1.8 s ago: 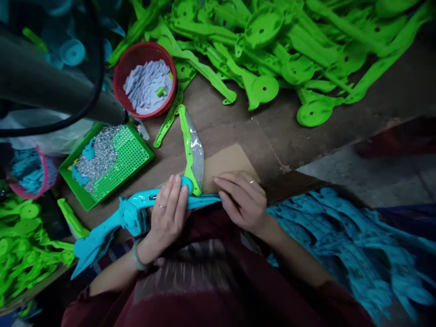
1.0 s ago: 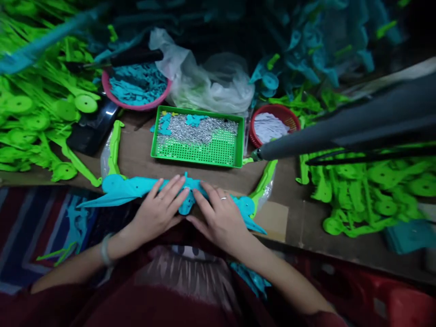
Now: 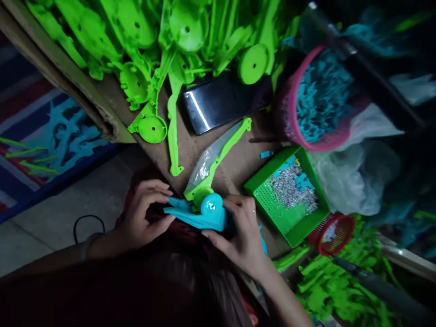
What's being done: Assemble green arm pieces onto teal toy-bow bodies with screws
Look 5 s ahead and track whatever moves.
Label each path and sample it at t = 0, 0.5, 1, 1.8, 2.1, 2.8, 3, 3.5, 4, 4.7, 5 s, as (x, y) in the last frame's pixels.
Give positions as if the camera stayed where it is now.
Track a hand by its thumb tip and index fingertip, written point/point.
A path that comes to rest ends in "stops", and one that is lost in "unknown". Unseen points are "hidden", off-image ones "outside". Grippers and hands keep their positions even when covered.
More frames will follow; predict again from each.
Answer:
teal toy bow with green arms: (221, 218) (215, 219) (215, 222) (207, 215) (235, 233) (253, 237) (252, 241) stops
gray electric screwdriver: (388, 295) (388, 295) (388, 295) (388, 295) (388, 295) outside outside outside outside outside outside
left hand: (169, 212)/(168, 200) (180, 215)/(194, 209) (199, 209)/(205, 223) (165, 209)/(162, 190) (177, 215)/(172, 203) (242, 262)/(257, 259) (254, 278)/(274, 276) (287, 215)/(291, 219) (296, 218)/(327, 219) (289, 216)/(299, 208) (292, 213)/(278, 209)
right hand: (203, 227)/(215, 201) (206, 229)/(214, 204) (204, 230)/(213, 207) (201, 229)/(210, 199) (250, 264)/(257, 227) outside outside outside outside outside outside

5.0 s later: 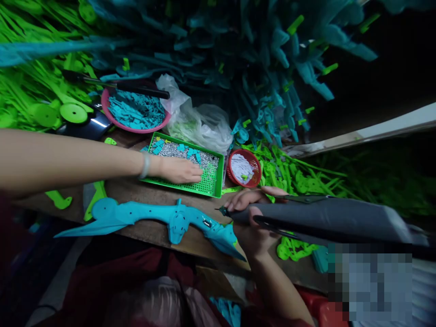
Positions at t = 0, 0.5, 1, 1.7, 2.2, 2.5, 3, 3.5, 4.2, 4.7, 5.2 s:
gray electric screwdriver: (324, 218) (328, 212) (311, 178) (252, 154) (247, 155) (243, 156) (214, 228) (221, 201) (229, 170) (238, 282) (275, 198)
left hand: (194, 178)/(189, 182) (185, 180)/(196, 189) unknown
right hand: (252, 207)/(268, 189) (255, 199)/(272, 184) (249, 165)/(263, 157) (212, 158)/(220, 150) (211, 157)/(220, 150) (212, 157)/(220, 150) (179, 227)/(184, 202) unknown

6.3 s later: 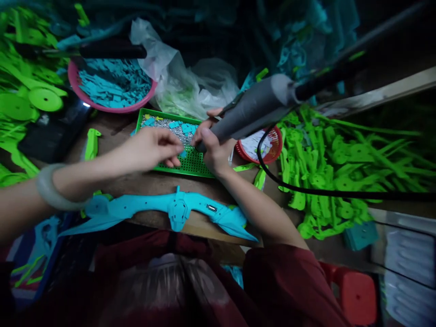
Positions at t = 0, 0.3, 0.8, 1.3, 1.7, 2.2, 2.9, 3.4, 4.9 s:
gray electric screwdriver: (249, 111) (234, 96) (220, 90) (226, 101) (230, 113) (239, 113) (238, 116) (234, 116) (391, 118)
small teal plastic cover: (183, 153) (216, 209) (210, 199) (205, 189) (152, 167) hidden hidden hidden (101, 140)
left hand: (183, 151)/(182, 153) (224, 212)/(218, 212) (219, 206)/(213, 209) (216, 192)/(218, 195) (163, 169)/(155, 172) (102, 88)/(104, 93) (78, 77)/(86, 81) (134, 157)/(142, 163) (155, 189)/(156, 187)
right hand: (202, 127)/(204, 110) (193, 122)/(201, 108) (191, 125)/(211, 108) (198, 127)/(206, 114) (195, 131)/(198, 125) (199, 128)/(204, 115) (196, 131)/(206, 115) (197, 131)/(200, 121) (256, 143)/(261, 112)

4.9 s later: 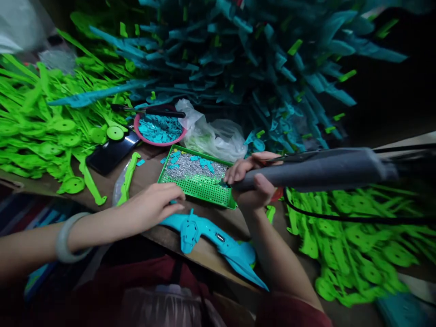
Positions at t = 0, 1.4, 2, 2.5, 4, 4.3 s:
gray electric screwdriver: (313, 172) (264, 161) (250, 160) (242, 146) (305, 262) (282, 256)
small teal plastic cover: (174, 202) (194, 231) (198, 220) hidden hidden hidden
left hand: (181, 203)/(181, 202) (208, 240)/(200, 239) (196, 230)/(205, 233) (222, 236)/(227, 236) (219, 236)/(213, 222) (213, 235)/(212, 225)
right hand: (256, 176)/(258, 160) (233, 164)/(234, 154) (221, 166)/(226, 159) (215, 160)/(220, 154) (258, 247)/(263, 222) (235, 243)/(242, 219)

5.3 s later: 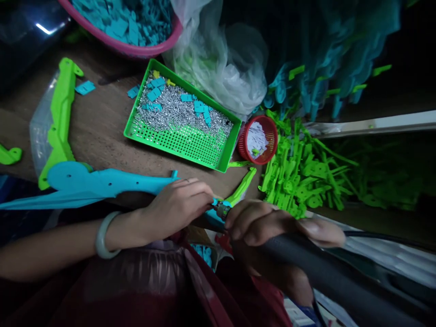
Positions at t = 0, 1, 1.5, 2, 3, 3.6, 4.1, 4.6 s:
gray electric screwdriver: (341, 282) hidden (312, 256) (323, 217) (353, 112) (298, 106) hidden hidden
left hand: (210, 202)/(213, 202) (207, 210)/(199, 207) (187, 195)/(192, 184) (189, 200)/(197, 189) (183, 161)/(187, 143) (176, 206)/(187, 195) stops
right hand: (313, 292)/(331, 242) (311, 307)/(338, 250) (229, 221)/(236, 201) unknown

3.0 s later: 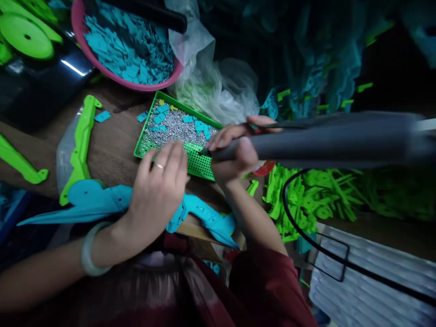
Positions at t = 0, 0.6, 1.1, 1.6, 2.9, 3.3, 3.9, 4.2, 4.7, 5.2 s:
teal toy bow with green arms: (176, 211) (175, 202) (174, 203) (174, 200) (180, 206) (177, 206) (173, 212) (172, 210) (176, 214) (173, 211)
gray electric screwdriver: (320, 142) (281, 133) hidden hidden (323, 290) (310, 216) (296, 134) (365, 205) (349, 308) (363, 215)
left hand: (187, 177)/(190, 160) (181, 219)/(192, 208) (179, 219)/(190, 208) (180, 219)/(189, 207) (205, 229)/(210, 220) (214, 233)/(220, 223) (222, 246)/(225, 237) (219, 243)/(224, 236) (222, 244)/(227, 238) (224, 243)/(228, 238)
right hand: (251, 144)/(253, 124) (211, 147)/(211, 126) unknown

